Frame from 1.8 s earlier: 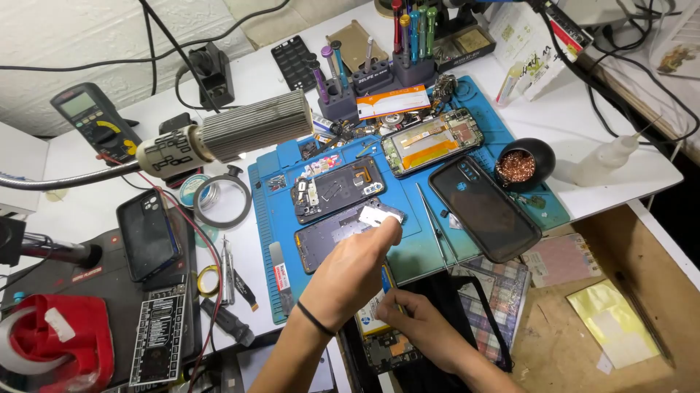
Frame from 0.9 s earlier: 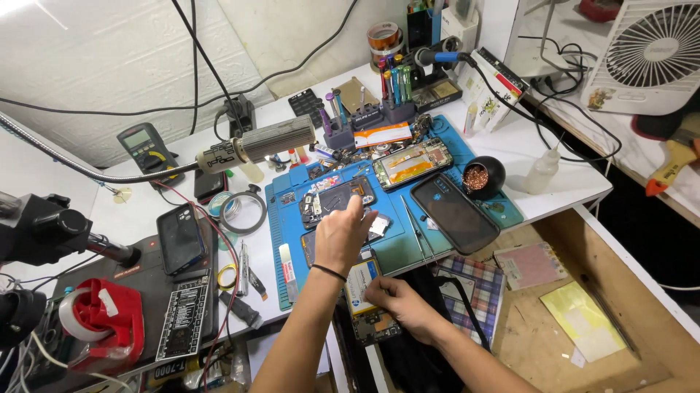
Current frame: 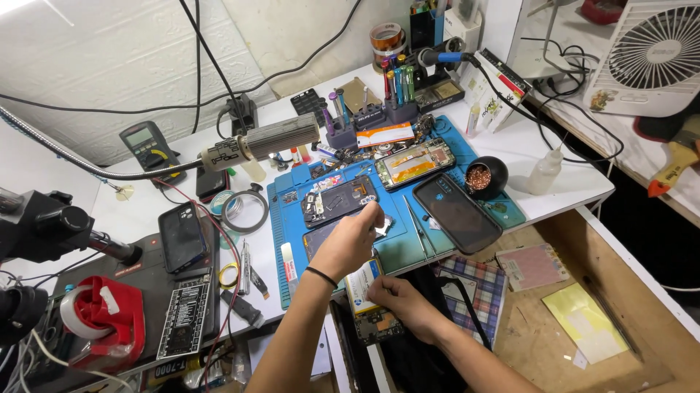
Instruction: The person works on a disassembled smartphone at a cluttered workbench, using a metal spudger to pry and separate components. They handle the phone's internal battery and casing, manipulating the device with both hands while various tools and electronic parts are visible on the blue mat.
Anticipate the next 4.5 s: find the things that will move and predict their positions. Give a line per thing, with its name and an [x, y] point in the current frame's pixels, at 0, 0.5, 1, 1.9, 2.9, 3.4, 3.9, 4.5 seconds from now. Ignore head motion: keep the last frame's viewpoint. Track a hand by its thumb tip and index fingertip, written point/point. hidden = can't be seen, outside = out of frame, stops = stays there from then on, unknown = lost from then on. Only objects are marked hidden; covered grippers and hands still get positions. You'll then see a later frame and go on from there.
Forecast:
left hand: [364, 231]/[376, 227] [365, 231]/[372, 225] [364, 234]/[382, 227] [384, 220]/[368, 223] [379, 228]/[360, 218] [360, 225]/[367, 220] stops

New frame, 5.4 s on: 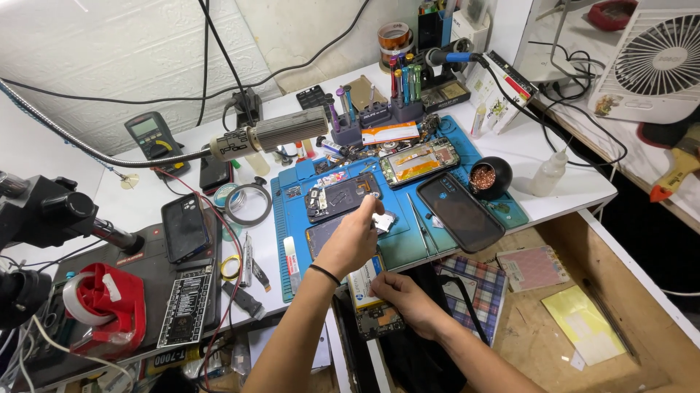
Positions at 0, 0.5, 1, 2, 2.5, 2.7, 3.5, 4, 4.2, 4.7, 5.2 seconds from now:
slim dark metal precision screwdriver: [375, 213] hidden hidden hidden hidden hidden hidden hidden [353, 217] hidden hidden
left hand: [366, 228]/[379, 217] [365, 231]/[380, 223] [378, 224]/[362, 215] [380, 230]/[374, 219] [364, 240]/[387, 225] [377, 226]/[371, 215] [375, 230]/[369, 217] [373, 227]/[372, 215] [363, 221]/[357, 212] [369, 241]/[360, 245] [367, 241]/[368, 248]

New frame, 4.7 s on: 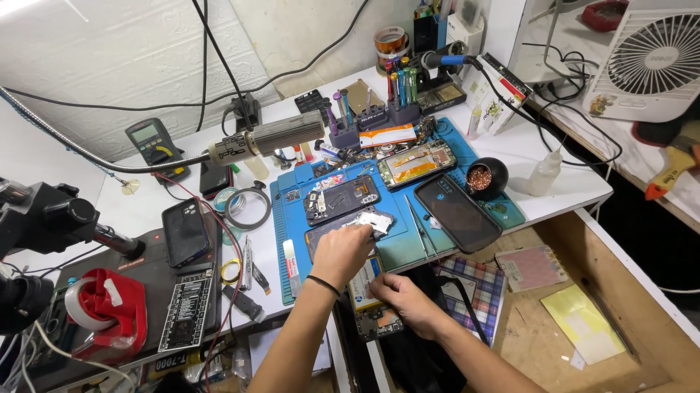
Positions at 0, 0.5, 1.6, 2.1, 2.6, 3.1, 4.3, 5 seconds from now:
slim dark metal precision screwdriver: hidden hidden hidden [387, 237] [332, 231] [325, 268] [329, 301] [329, 298]
left hand: [368, 243]/[359, 246] [366, 243]/[367, 250] [370, 246]/[365, 247] [372, 241]/[368, 242] [328, 237]/[322, 237] [338, 269]/[341, 284] [349, 293]/[351, 298] [347, 291]/[352, 295]
right hand: [369, 283]/[373, 297] [369, 285]/[372, 295] [376, 286]/[376, 296] [375, 285]/[376, 296] [377, 286]/[381, 298] [374, 286]/[378, 298] [349, 237]/[356, 241] [379, 246]/[373, 227]

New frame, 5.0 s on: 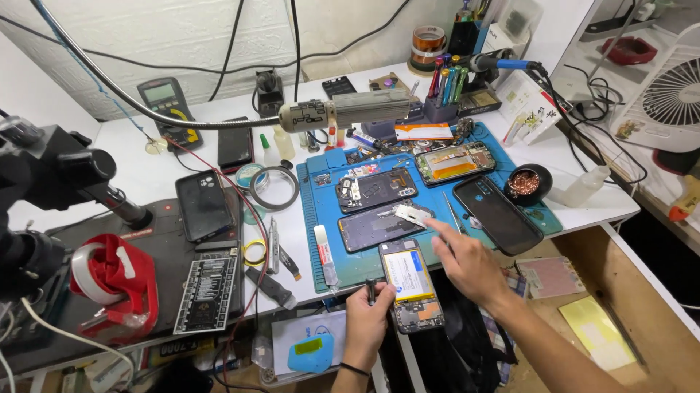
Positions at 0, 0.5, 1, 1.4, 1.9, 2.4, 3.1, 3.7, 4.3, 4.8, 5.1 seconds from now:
slim dark metal precision screwdriver: [372, 291] [373, 292] [341, 274] [390, 215] [411, 222] [413, 224] [407, 227] [413, 227] stops
left hand: [393, 286]/[396, 290] [394, 286]/[397, 290] [344, 282]/[360, 286] [404, 222]/[393, 196] [420, 225]/[418, 214] [423, 223]/[418, 213] [408, 222]/[404, 212] [423, 225]/[418, 216] [423, 228]/[423, 221] stops
right hand: [435, 242]/[426, 222] [433, 272]/[406, 265] [435, 268]/[405, 264] [438, 269]/[406, 263] [439, 269]/[406, 265] stops

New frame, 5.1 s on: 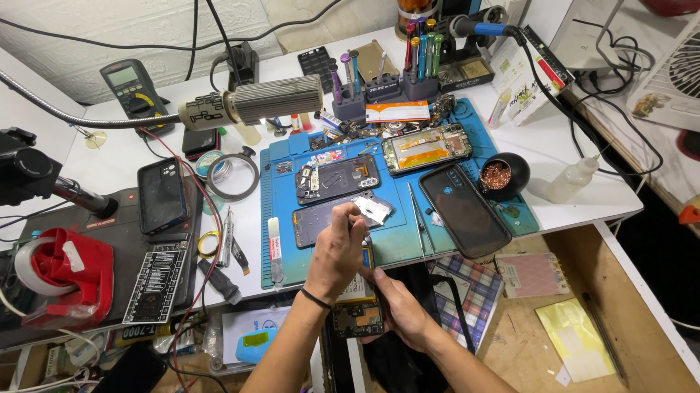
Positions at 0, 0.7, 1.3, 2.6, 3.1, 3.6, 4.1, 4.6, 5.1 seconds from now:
slim dark metal precision screwdriver: [351, 224] [369, 223] hidden hidden hidden hidden hidden [363, 224] hidden
left hand: [360, 222]/[359, 217] [380, 226]/[381, 214] [392, 215]/[367, 214] [382, 214]/[355, 218] [379, 215]/[357, 219] [377, 221]/[353, 221] [374, 226]/[368, 218] [364, 233]/[370, 226] [376, 222]/[356, 219]
right hand: [374, 269]/[351, 266] [374, 266]/[346, 283] [371, 271]/[342, 273] [376, 269]/[347, 261] stops

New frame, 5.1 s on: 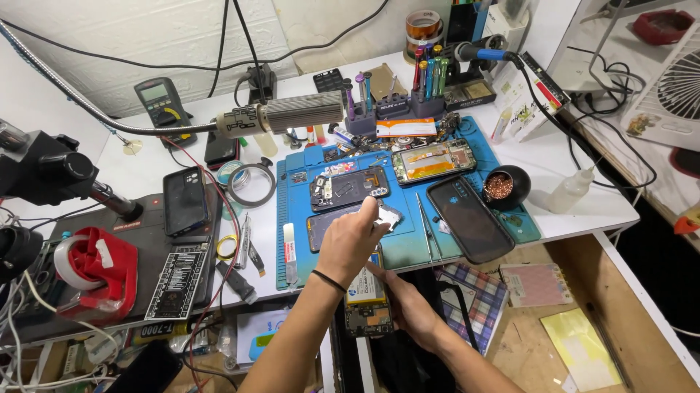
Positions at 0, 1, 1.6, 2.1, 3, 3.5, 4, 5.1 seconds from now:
slim dark metal precision screwdriver: hidden hidden [375, 224] [374, 226] [327, 225] [300, 224] [309, 238] [322, 240]
left hand: [386, 226]/[368, 222] [382, 235]/[381, 225] [376, 235]/[375, 221] [374, 235]/[376, 214] [382, 263]/[379, 243] [306, 223]/[302, 203] [313, 250]/[313, 225] [334, 244]/[321, 226]
right hand: [386, 268]/[361, 261] [387, 268]/[358, 268] [386, 269]/[361, 262] [387, 268]/[364, 264] [388, 272]/[363, 281] [390, 272]/[366, 264] stops

